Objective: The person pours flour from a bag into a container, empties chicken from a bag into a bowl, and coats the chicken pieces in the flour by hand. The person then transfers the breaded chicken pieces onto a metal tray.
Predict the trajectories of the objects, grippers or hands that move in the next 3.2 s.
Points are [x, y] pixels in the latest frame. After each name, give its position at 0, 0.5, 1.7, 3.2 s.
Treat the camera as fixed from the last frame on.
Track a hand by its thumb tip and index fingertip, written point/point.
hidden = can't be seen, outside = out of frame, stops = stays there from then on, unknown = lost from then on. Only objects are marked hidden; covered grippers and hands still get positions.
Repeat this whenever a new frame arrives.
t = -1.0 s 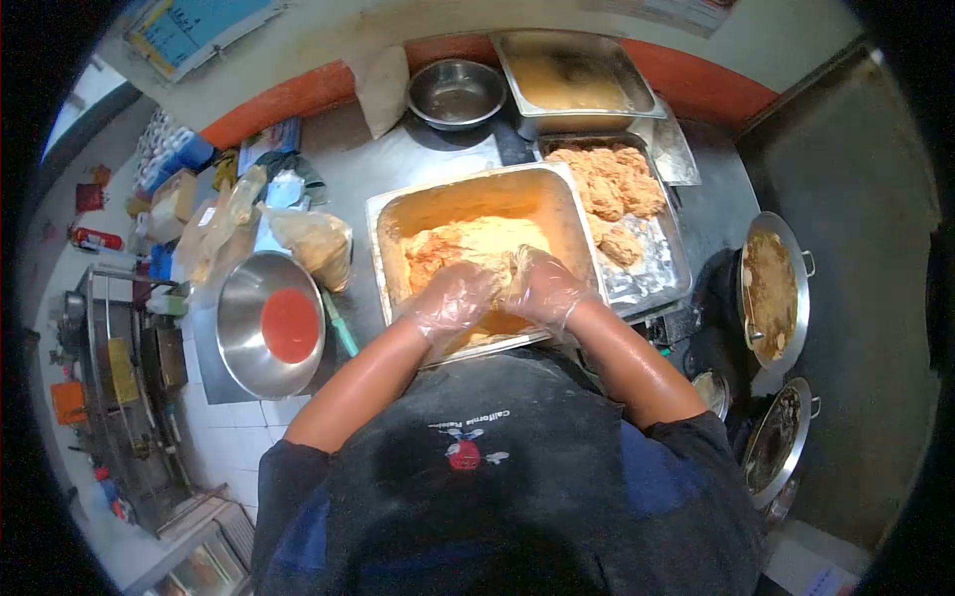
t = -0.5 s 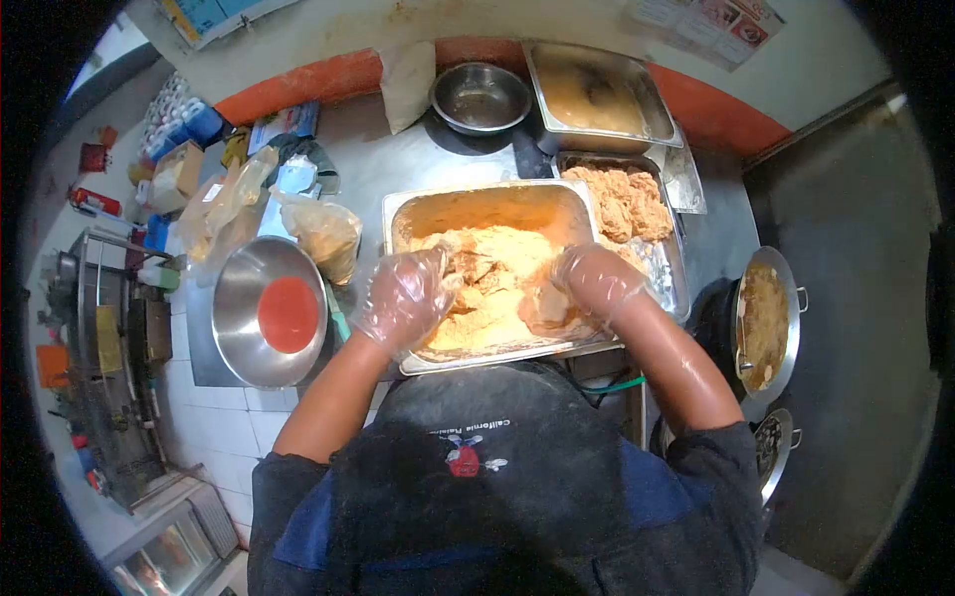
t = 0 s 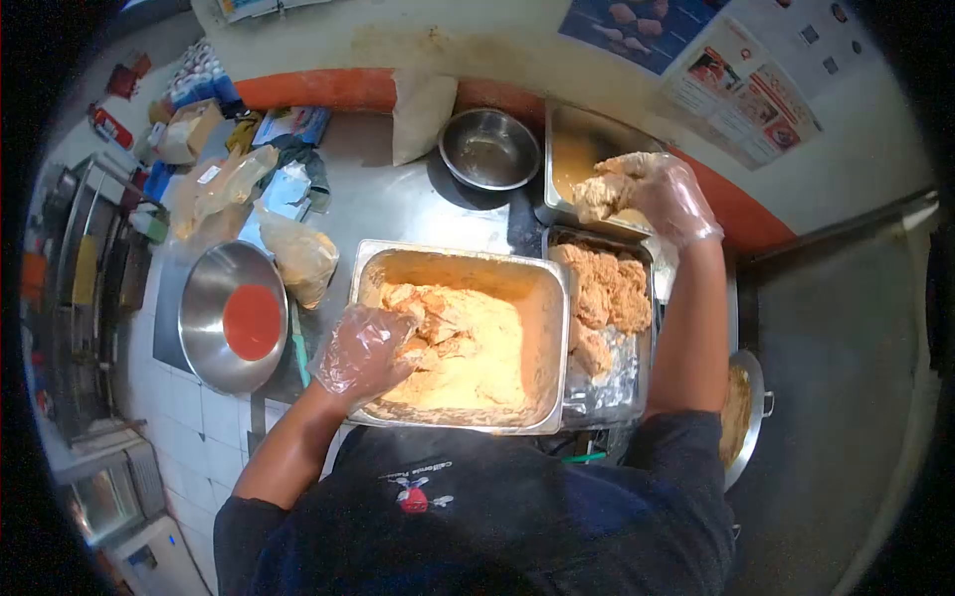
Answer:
flour-coated chicken piece: [600, 195] [589, 192] [483, 374] [473, 370]
left hand: [407, 362]/[407, 321] [405, 358]/[406, 319] [466, 371]/[478, 355] [453, 389]/[454, 344]
right hand: [618, 189]/[605, 176] [586, 178]/[591, 171] [491, 384]/[499, 376] [485, 371]/[489, 362]

